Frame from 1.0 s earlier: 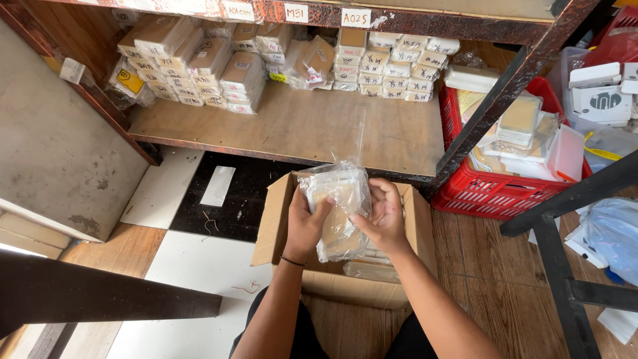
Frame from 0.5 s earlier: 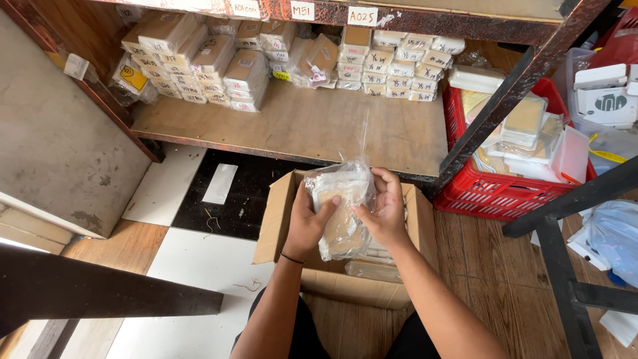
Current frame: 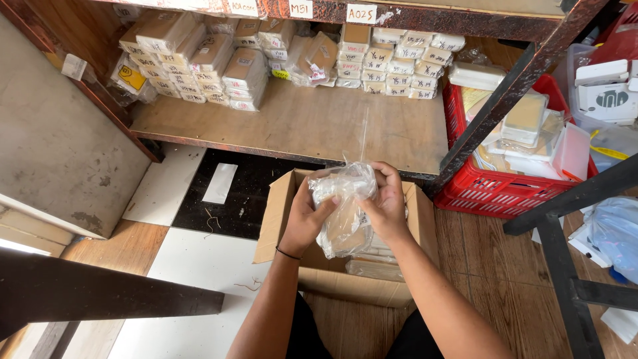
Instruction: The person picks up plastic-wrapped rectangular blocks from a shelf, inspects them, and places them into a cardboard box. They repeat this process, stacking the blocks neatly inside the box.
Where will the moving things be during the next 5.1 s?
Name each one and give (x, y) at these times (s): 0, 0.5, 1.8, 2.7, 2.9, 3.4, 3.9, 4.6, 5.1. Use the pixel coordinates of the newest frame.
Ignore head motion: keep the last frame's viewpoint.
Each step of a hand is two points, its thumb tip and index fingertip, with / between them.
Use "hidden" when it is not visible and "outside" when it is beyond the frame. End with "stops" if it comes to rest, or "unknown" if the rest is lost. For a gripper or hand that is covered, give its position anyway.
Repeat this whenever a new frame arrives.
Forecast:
plastic-wrapped bundle of phone cases: (344, 209) (341, 211) (342, 227) (331, 243) (332, 248) (368, 178) (362, 177) (348, 198) (338, 205)
left hand: (340, 201)/(331, 177) (335, 196)/(327, 184) (335, 199)/(337, 188) (329, 203)/(332, 196) (333, 203)/(333, 202) (315, 193)/(340, 185) (350, 210)/(336, 191) (326, 224)/(319, 201) (314, 220)/(315, 199)
right hand: (355, 196)/(371, 165) (351, 207)/(365, 163) (355, 187)/(365, 165) (361, 275)/(347, 207) (347, 247)/(350, 208) (362, 203)/(381, 171) (366, 198)/(377, 185) (373, 213)/(395, 168) (370, 210)/(372, 168)

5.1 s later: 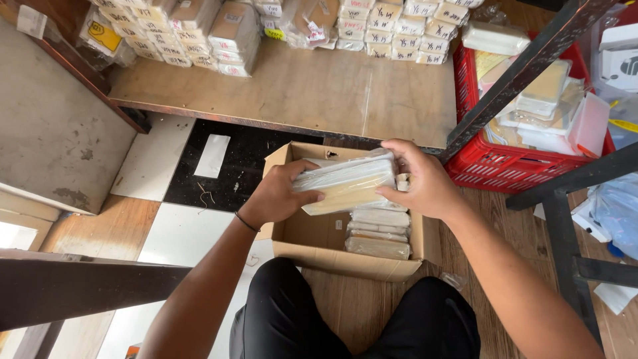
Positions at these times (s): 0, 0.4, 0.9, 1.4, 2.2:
plastic-wrapped bundle of phone cases: (346, 183) (337, 192) (330, 202) stops
left hand: (318, 200)/(319, 176) (313, 202)/(316, 183) (313, 207)/(317, 192) stops
right hand: (381, 189)/(385, 141) (366, 200)/(353, 169) (349, 210)/(342, 189) (348, 209)/(341, 193) (344, 203)/(340, 190)

